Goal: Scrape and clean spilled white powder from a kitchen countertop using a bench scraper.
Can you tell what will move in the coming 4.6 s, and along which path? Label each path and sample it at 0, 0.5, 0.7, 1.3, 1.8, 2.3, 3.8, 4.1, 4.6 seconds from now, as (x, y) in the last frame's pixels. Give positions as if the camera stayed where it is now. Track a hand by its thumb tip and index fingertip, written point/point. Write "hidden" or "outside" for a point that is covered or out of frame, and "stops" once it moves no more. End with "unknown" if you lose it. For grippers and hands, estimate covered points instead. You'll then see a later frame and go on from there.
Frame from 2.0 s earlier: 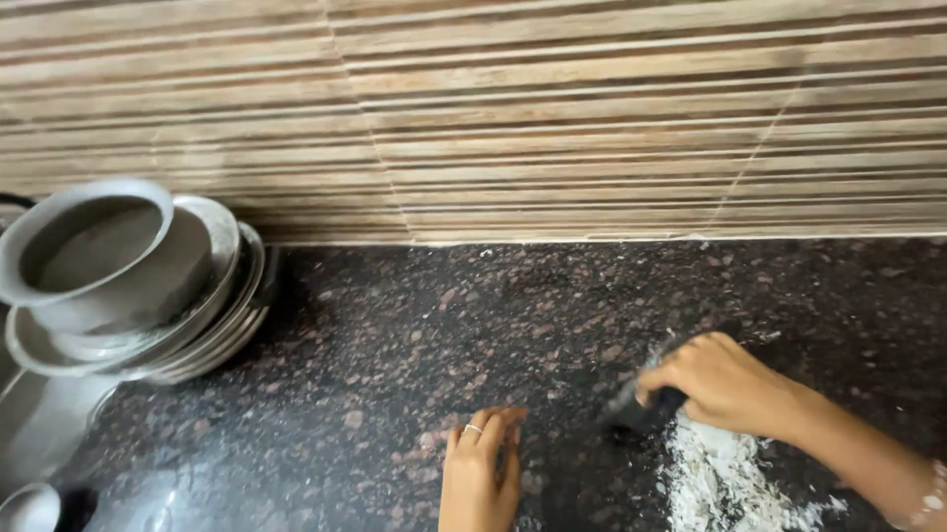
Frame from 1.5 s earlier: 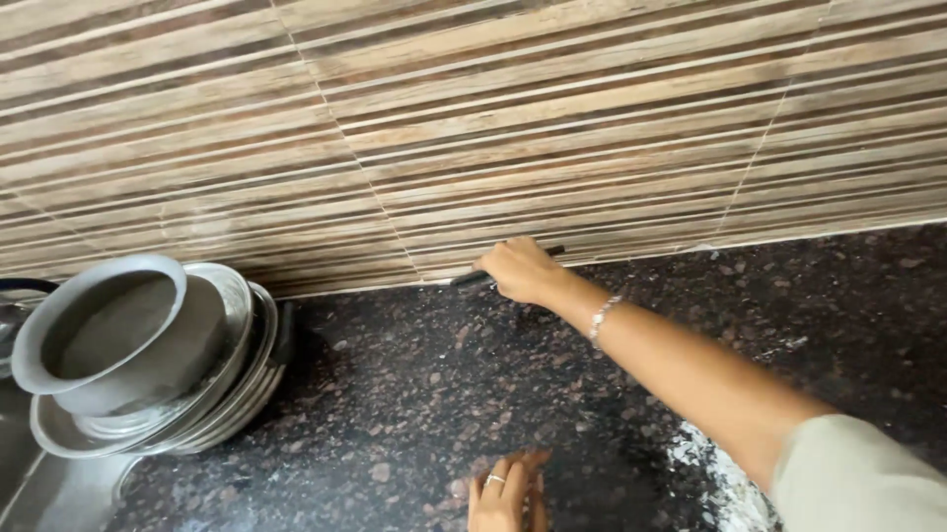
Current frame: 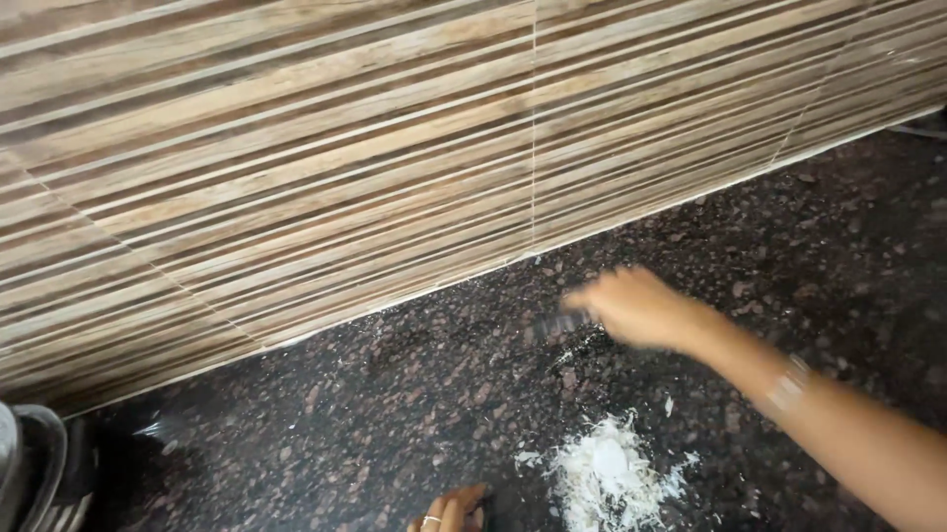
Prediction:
metal bench scraper with dark handle: (570, 322) (611, 400) (632, 412) (648, 315) (617, 364) (680, 374) (678, 507) (689, 516) outside
pile of white powdery shavings: (610, 473) (610, 473) (610, 473) (610, 473) (610, 473) (610, 473) (661, 520) (688, 527) outside
left hand: (471, 510)/(476, 494) (472, 528)/(473, 515) (492, 522)/(494, 500) (520, 515)/(514, 479) (535, 488)/(517, 455) (522, 502)/(502, 461) (632, 517)/(613, 456) (661, 521)/(635, 457) outside/(510, 513)
right hand: (608, 310)/(567, 310) (669, 382)/(607, 383) (673, 396)/(636, 394) (626, 295)/(622, 262) (594, 354)/(587, 327) (669, 351)/(655, 322) (672, 471)/(694, 455) (676, 478)/(676, 465) (649, 499)/(640, 493)

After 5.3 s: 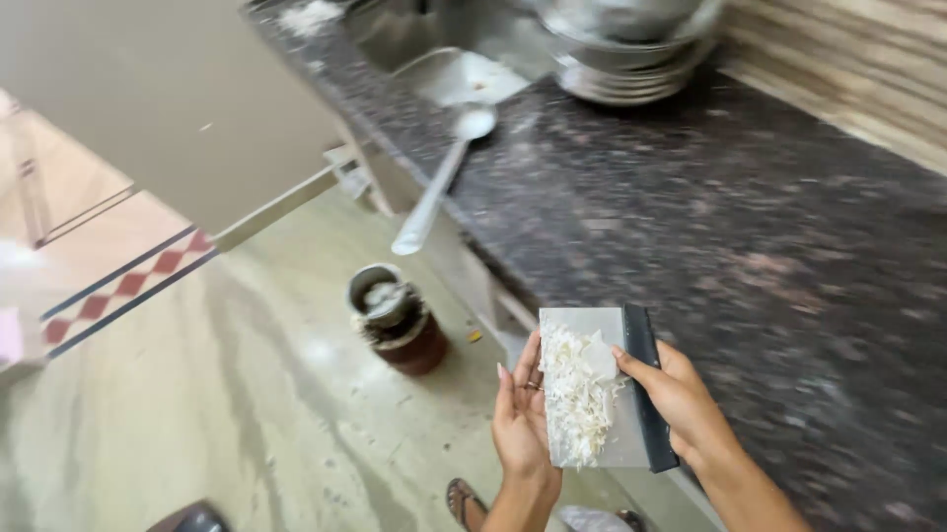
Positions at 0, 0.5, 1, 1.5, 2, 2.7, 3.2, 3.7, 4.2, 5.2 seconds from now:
metal bench scraper with dark handle: (607, 387) (438, 335) (408, 282) (413, 322) (426, 332) (429, 327) (423, 335) (419, 332) (422, 332) (426, 355)
pile of white powdery shavings: (580, 393) (379, 314) (354, 246) (368, 282) (382, 262) stops
left hand: (499, 367)/(542, 332) (352, 324)/(383, 299) (350, 299)/(373, 286) (361, 318)/(382, 316) (368, 302)/(382, 307) (402, 309)/(411, 307) (404, 297)/(408, 287) (415, 306)/(418, 305) (405, 300)/(408, 298) (348, 87)/(317, 67)
right hand: (616, 351)/(609, 351) (447, 308)/(446, 306) (416, 264)/(419, 264) (421, 308)/(425, 315) (436, 320)/(438, 323) (436, 319)/(436, 325) (436, 322)/(436, 327) (435, 320)/(439, 326) (438, 319)/(443, 323) (431, 360)/(436, 355)

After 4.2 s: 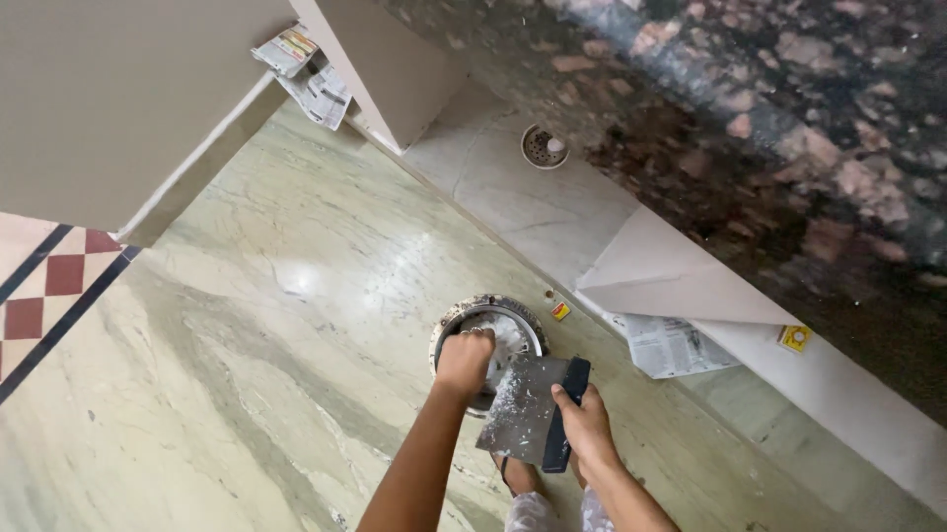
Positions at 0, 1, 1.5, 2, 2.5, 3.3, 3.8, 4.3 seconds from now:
metal bench scraper with dark handle: (533, 412) (518, 419) (523, 425) (523, 439) (526, 477) outside outside outside
left hand: (480, 354)/(484, 350) outside (464, 432)/(475, 446) (492, 415)/(496, 428) (506, 387)/(500, 399) (508, 383)/(503, 375) (454, 416)/(489, 399) outside
right hand: (556, 387)/(559, 387) (533, 428)/(530, 412) (547, 403)/(543, 407) (548, 416)/(542, 420) (547, 444)/(545, 453) (629, 512)/(622, 517) outside outside

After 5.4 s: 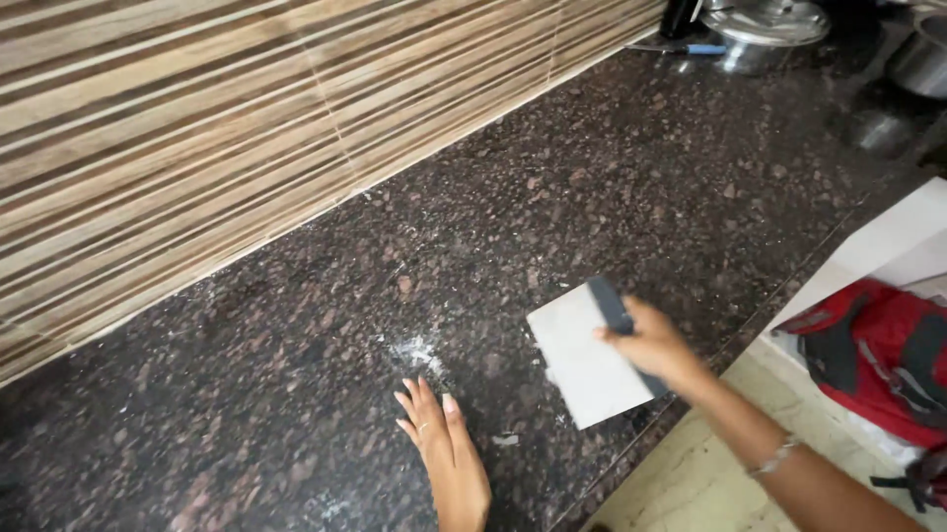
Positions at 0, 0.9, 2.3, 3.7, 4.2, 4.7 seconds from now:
metal bench scraper with dark handle: (595, 352) (648, 210) (452, 251) (446, 306) (326, 212) (419, 305)
left hand: (447, 403)/(417, 382) (456, 381)/(424, 361) (457, 373)/(422, 362) (453, 378)/(415, 367) (449, 373)/(404, 371) (445, 378)/(399, 369)
right hand: (599, 333)/(607, 318) (651, 200)/(653, 195) (446, 234)/(443, 224) (454, 283)/(437, 289) (338, 210)/(322, 207) (431, 291)/(404, 288)

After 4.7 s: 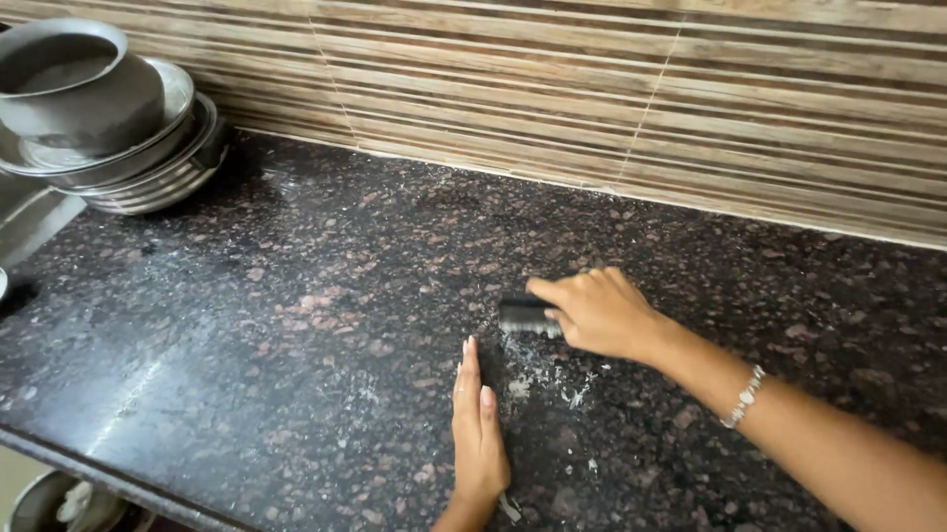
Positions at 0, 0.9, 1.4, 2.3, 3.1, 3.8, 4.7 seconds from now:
metal bench scraper with dark handle: (533, 315) (605, 337) (598, 345) (591, 346) (585, 349) (583, 345) (579, 341)
left hand: (483, 388)/(468, 344) (478, 367)/(473, 328) (480, 394)/(471, 348) (459, 379)/(467, 335) (508, 382)/(449, 266) (510, 377)/(450, 262) (513, 374)/(445, 262)
right hand: (554, 315)/(535, 292) (596, 323)/(594, 296) (584, 318)/(605, 300) (581, 322)/(595, 304) (577, 322)/(591, 312) (574, 318)/(590, 307) (567, 318)/(585, 304)

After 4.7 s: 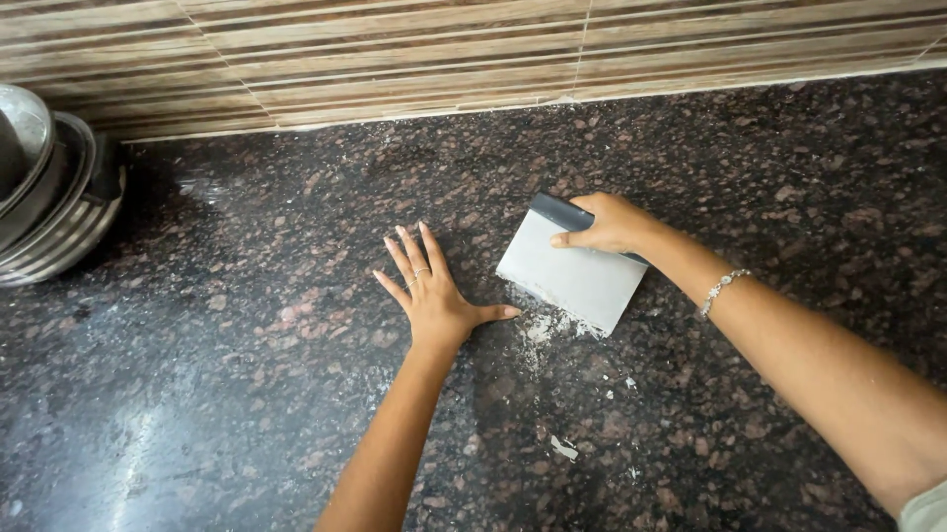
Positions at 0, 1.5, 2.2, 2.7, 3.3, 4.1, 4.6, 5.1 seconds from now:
metal bench scraper with dark handle: (571, 266) (570, 296) (607, 294) (642, 252) (580, 258) (573, 271) (563, 278) (552, 283)
left hand: (520, 318)/(415, 228) (489, 330)/(414, 245) (548, 284)/(547, 282) (533, 352)/(534, 345) (504, 352)/(473, 311) (494, 358)/(455, 288) (490, 343)/(440, 281) (477, 345)/(440, 296)
right hand: (555, 246)/(566, 227) (546, 280)/(548, 231) (592, 276)/(621, 245) (621, 229)/(646, 202) (556, 245)/(574, 214) (549, 258)/(559, 232) (542, 266)/(556, 242) (531, 260)/(552, 241)

